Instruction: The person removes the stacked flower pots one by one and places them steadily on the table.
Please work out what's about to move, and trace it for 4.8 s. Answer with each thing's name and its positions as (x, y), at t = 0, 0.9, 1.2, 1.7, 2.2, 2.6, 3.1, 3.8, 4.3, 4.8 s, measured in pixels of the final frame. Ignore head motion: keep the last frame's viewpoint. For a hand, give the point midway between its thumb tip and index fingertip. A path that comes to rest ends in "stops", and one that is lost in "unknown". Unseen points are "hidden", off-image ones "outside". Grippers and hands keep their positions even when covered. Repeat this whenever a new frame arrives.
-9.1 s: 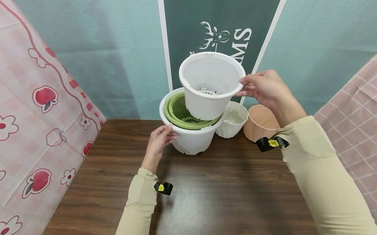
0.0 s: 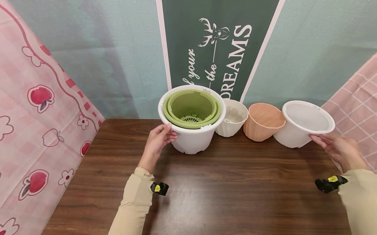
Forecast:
right hand: (329, 130) (323, 137) (319, 136) (313, 131) (306, 127) (298, 123) (288, 121) (274, 118) (264, 119) (256, 116)

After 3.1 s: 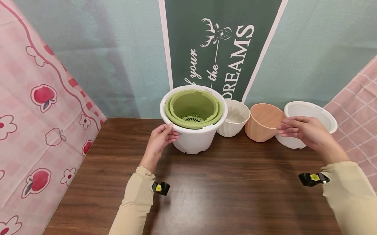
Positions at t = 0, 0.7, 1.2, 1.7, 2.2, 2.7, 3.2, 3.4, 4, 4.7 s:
right hand: (290, 122) (276, 119) (266, 119) (259, 117) (254, 112) (250, 106) (242, 102) (239, 103) (234, 102) (226, 104)

